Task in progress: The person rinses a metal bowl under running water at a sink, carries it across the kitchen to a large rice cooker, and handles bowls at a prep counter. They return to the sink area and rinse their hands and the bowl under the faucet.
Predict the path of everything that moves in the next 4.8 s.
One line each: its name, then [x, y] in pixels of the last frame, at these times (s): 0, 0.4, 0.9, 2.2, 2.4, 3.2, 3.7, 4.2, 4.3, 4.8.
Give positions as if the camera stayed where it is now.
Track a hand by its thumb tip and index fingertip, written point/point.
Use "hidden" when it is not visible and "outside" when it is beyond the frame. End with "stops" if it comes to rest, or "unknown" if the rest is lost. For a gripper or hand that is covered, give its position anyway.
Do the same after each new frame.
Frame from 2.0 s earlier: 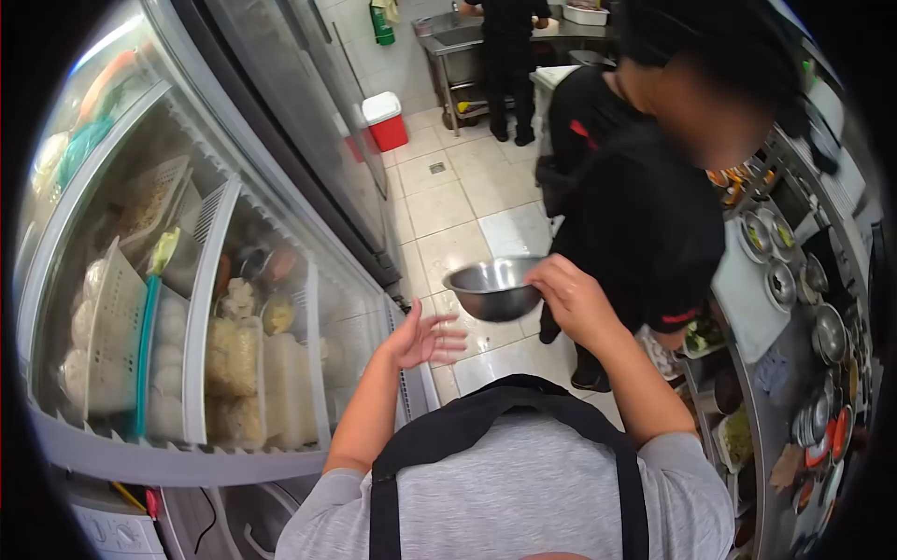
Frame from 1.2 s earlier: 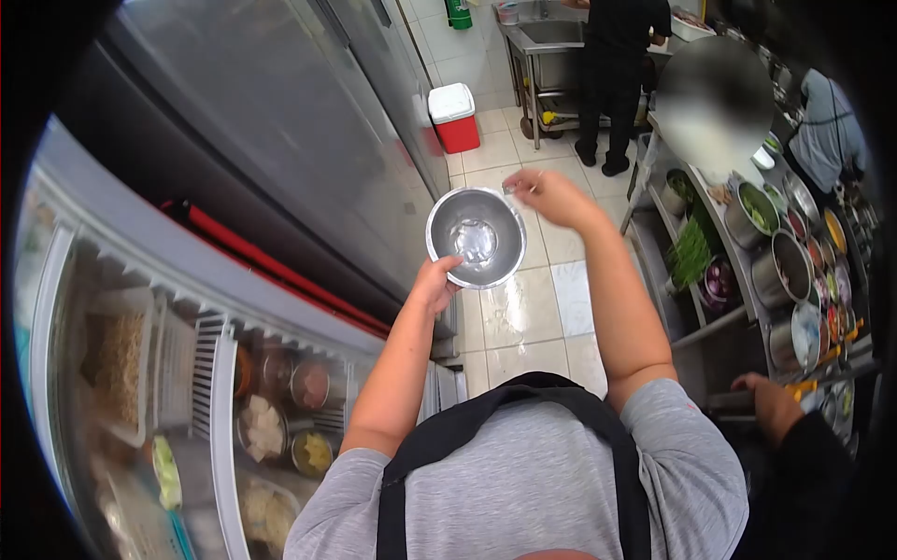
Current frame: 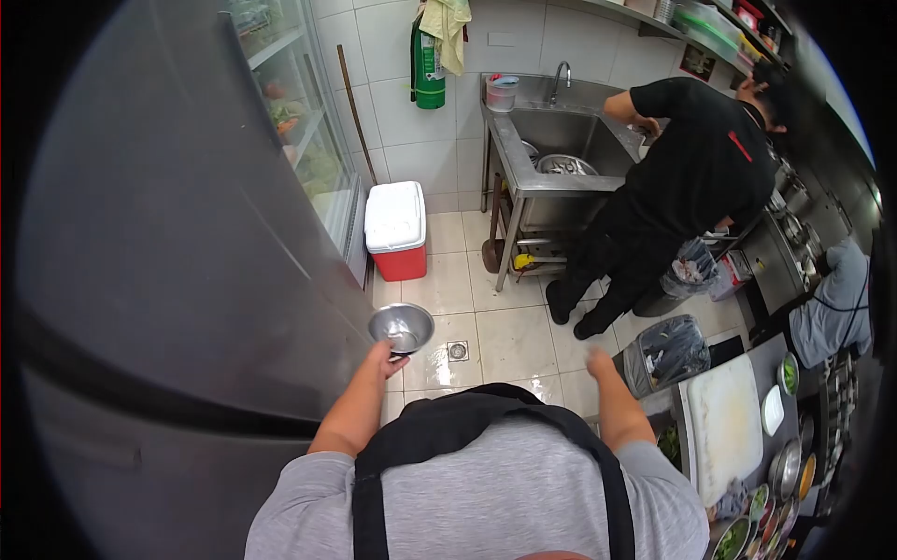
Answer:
small metal bowl: [401, 329] [394, 258] [520, 134] [565, 118] [566, 112] [570, 111] [573, 107] [571, 104] [573, 113] [578, 113]
left hand: [394, 343]/[395, 343] [387, 268]/[389, 273] [509, 136]/[511, 142] [571, 102]/[570, 105] [574, 100]/[575, 101] [569, 101]/[569, 101] [575, 96]/[573, 99] [571, 103]/[570, 112] stops
right hand: [588, 356]/[588, 349] [469, 239]/[459, 222] [523, 160]/[518, 138] [557, 127]/[557, 126] [553, 119]/[554, 119] [561, 110]/[569, 114] [559, 116]/[559, 119] [553, 102]/[553, 101] [559, 97]/[558, 97] [562, 109]/[565, 109]

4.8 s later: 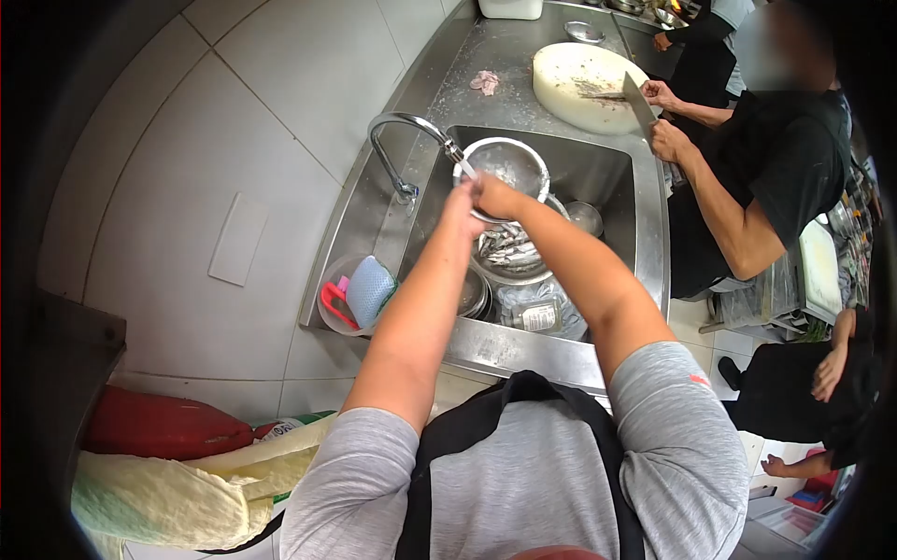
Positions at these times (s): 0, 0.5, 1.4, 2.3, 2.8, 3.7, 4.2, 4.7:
small metal bowl: [502, 176] [503, 184] [491, 185] [485, 190] [498, 198] [480, 185] [479, 168] [474, 171]
left hand: [463, 174]/[485, 178] [471, 179]/[491, 186] [465, 161]/[470, 172] [466, 307]/[465, 293] [462, 330]/[451, 310] stops
right hand: [470, 200]/[468, 191] [500, 192]/[501, 178] [484, 215]/[480, 206] [496, 227]/[486, 222] [503, 236]/[498, 230] [493, 216]/[483, 209] [494, 202]/[480, 193] [491, 205]/[477, 197]

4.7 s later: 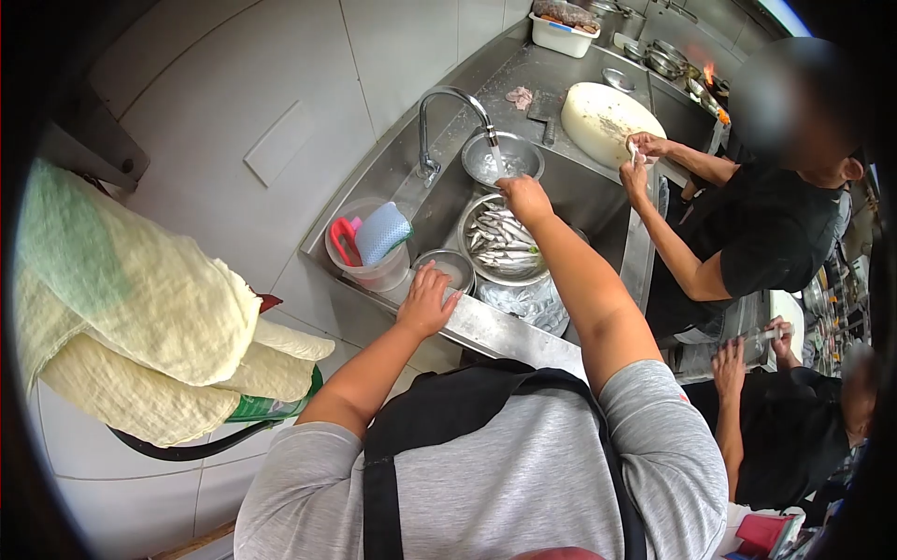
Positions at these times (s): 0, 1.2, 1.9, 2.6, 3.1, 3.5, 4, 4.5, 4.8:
small metal bowl: [502, 160] [504, 160] [498, 179] [506, 198] [514, 198] [512, 195] [513, 191] [514, 186] [521, 192]
left hand: [457, 297]/[448, 278] [462, 298]/[452, 271] [462, 298]/[453, 273] [461, 298]/[452, 273] [461, 300]/[452, 275] [461, 297]/[451, 271] [462, 212]/[477, 226] [495, 200]/[497, 198] [500, 189]/[510, 189]
right hand: [509, 193]/[498, 183] [507, 194]/[498, 184] [502, 216]/[495, 212] [512, 235]/[500, 227] [517, 234]/[509, 230] [518, 233]/[510, 228] [522, 229]/[514, 224] [528, 229]/[520, 220] [541, 233]/[531, 226]

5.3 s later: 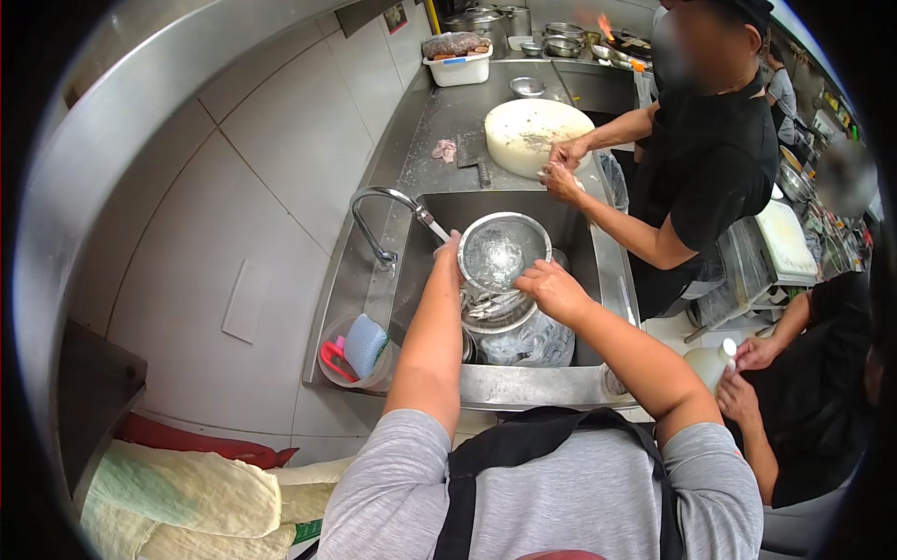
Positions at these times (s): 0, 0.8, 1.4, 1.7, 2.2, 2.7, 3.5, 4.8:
small metal bowl: [505, 252] [476, 256] [526, 267] [533, 273] [518, 287] [488, 278] [511, 289] [488, 297]
left hand: [459, 233]/[466, 242] [388, 270]/[392, 269] [455, 224]/[465, 239] [504, 265]/[518, 273] [477, 282]/[493, 285] [455, 278]/[471, 281] [465, 271]/[495, 282] [463, 290]/[491, 280]
right hand: [532, 292]/[521, 289] [503, 294]/[493, 291] [548, 314]/[539, 308] [558, 318]/[548, 313] [574, 330]/[561, 306] [549, 338]/[552, 325] [544, 301]/[533, 313] [538, 322]/[533, 326]

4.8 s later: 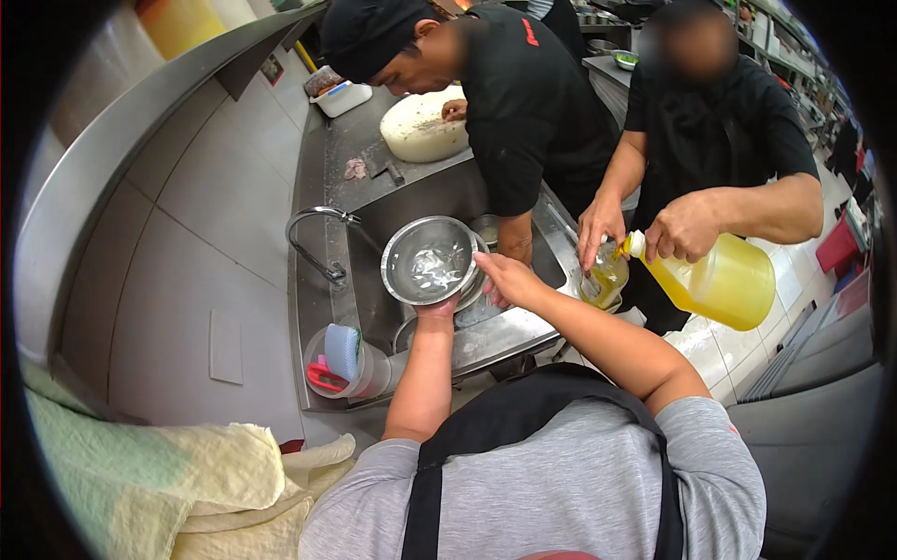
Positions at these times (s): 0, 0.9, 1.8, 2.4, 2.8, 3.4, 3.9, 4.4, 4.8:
small metal bowl: [430, 260] [541, 266] [774, 339] [825, 309] [836, 261] [832, 178] [827, 156] [831, 151] [849, 163]
left hand: [406, 264]/[426, 245] [527, 254]/[554, 246] [770, 316]/[785, 331] [823, 293]/[833, 300] [831, 247]/[841, 252] [827, 168]/[834, 171] [822, 146]/[828, 150] [828, 144]/[832, 148] [844, 160]/[848, 165]
right hand: [477, 255]/[478, 266] [658, 363]/[641, 364] [726, 424]/[714, 418] [853, 335]/[845, 328] [859, 311]/[851, 314] [827, 324]/[824, 327] [842, 265]/[842, 265] [843, 166]/[845, 155] [853, 172]/[852, 168]

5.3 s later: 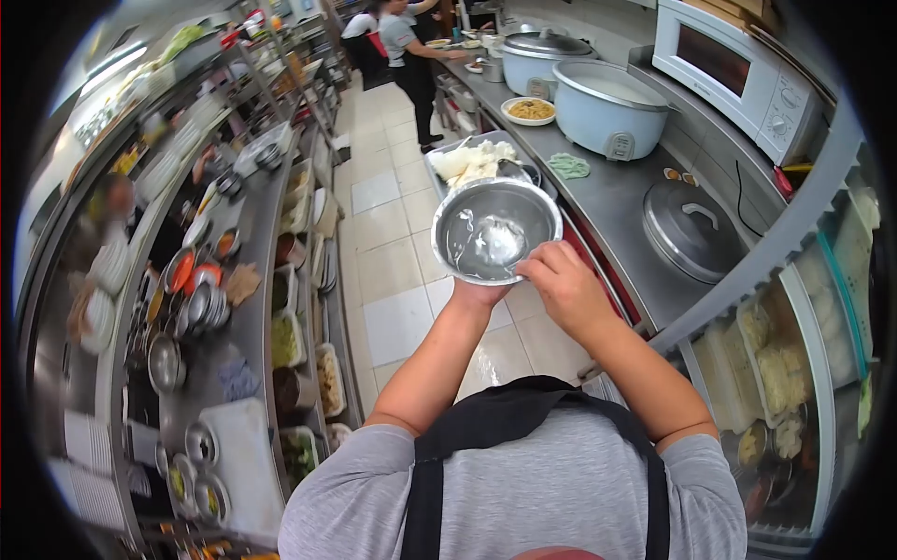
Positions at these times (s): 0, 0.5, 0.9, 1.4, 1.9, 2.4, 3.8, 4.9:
small metal bowl: [496, 231] [560, 81] [582, 54] [589, 56] [605, 43] [592, 59] [294, 514] [173, 374]
left hand: [480, 222]/[502, 214] [548, 80]/[568, 77] [571, 55]/[585, 53] [571, 56]/[583, 57] [588, 62]/[587, 67] [577, 59]/[571, 52] [333, 503]/[327, 510] [163, 389]/[168, 389]
right hand: [537, 282]/[526, 269] [579, 102]/[575, 92] [593, 65]/[591, 58] [593, 60]/[597, 56] [602, 46]/[608, 47] [593, 72]/[595, 70] [254, 451]/[243, 462] [196, 302]/[194, 306]

